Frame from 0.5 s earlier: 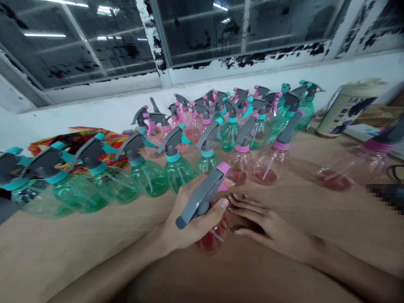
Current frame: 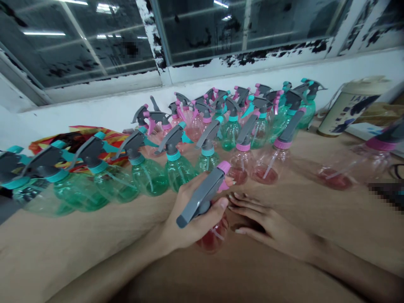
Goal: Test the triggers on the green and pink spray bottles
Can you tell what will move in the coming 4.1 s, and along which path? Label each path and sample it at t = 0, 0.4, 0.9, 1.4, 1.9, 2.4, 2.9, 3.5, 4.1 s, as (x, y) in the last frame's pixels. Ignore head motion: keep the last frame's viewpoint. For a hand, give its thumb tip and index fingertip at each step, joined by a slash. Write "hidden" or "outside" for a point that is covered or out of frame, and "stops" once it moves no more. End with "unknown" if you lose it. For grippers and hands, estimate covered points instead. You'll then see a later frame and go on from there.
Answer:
pink spray bottle with grey trigger: (211, 219) (210, 220) (211, 218) (210, 219) (209, 220) (211, 218) (211, 218) (211, 219) (245, 223)
left hand: (225, 199)/(230, 187) (221, 198)/(229, 203) (228, 201)/(229, 184) (226, 201)/(225, 196) (227, 201)/(225, 204) (229, 201)/(232, 187) unknown
right hand: (241, 233)/(228, 207) (240, 232)/(228, 207) (240, 233)/(228, 207) (240, 233)/(229, 207) (241, 233)/(229, 209) (241, 234)/(229, 207) (241, 234)/(228, 208) (240, 234)/(228, 209) (252, 270)/(252, 211)

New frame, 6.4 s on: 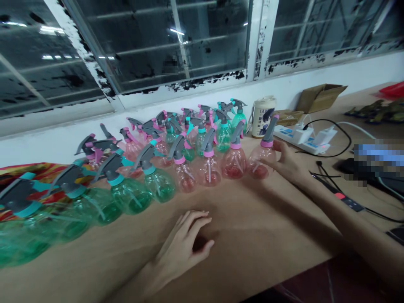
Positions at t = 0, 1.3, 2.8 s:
pink spray bottle with grey trigger: (262, 157) (167, 249) (151, 237)
left hand: (206, 240)/(211, 222) (178, 236)/(170, 199) (154, 217)/(155, 215)
right hand: (259, 157)/(269, 142) (143, 287)/(159, 232) (193, 236)/(186, 212)

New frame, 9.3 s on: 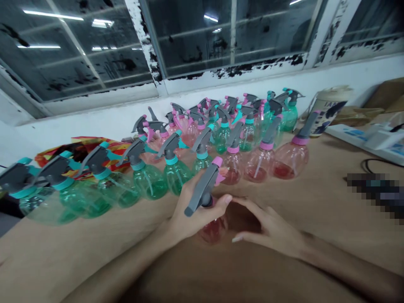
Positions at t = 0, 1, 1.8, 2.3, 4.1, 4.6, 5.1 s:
pink spray bottle with grey trigger: (211, 214) (313, 225) (336, 158) (321, 152) hidden hidden (326, 156)
green spray bottle with grey trigger: (38, 203) hidden hidden hidden (36, 216) outside hidden
left hand: (229, 195)/(225, 176) (335, 256)/(305, 184) (252, 233)/(264, 213) (246, 230)/(255, 208) (53, 204)/(40, 198) (19, 249)/(6, 249) unknown
right hand: (236, 237)/(228, 199) (307, 244)/(306, 203) (334, 163)/(337, 149) (322, 156)/(327, 143) (214, 269)/(202, 240) (221, 274)/(211, 240) (236, 270)/(235, 237)

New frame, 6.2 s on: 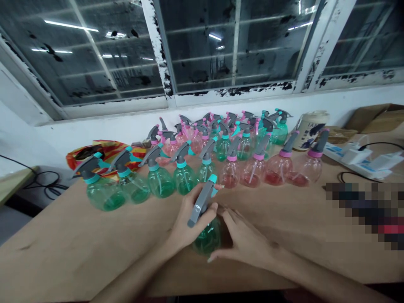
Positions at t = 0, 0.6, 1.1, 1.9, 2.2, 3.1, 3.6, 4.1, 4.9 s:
green spray bottle with grey trigger: (206, 227) (207, 216) (208, 214) (211, 208) stops
left hand: (218, 205)/(222, 191) (214, 197)/(214, 198) (215, 198)/(216, 199) (220, 191)/(222, 190) (221, 192)/(223, 190) (219, 191)/(222, 191) (222, 192)/(223, 190) (222, 190)/(222, 190) (222, 191)/(226, 180)
right hand: (212, 262)/(210, 211) (233, 224)/(226, 201) stops

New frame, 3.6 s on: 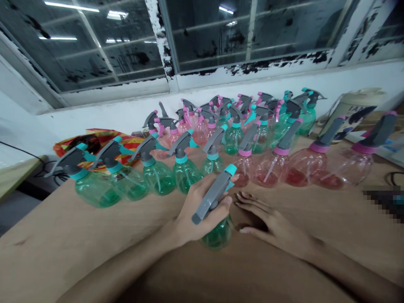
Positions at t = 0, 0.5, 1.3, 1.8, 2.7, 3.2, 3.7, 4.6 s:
left hand: (231, 200)/(232, 196) (232, 197)/(232, 196) (231, 198)/(237, 182) (232, 197)/(236, 185) (233, 197)/(237, 186) (232, 197)/(234, 189) (232, 194)/(234, 197) (234, 204)/(231, 193)

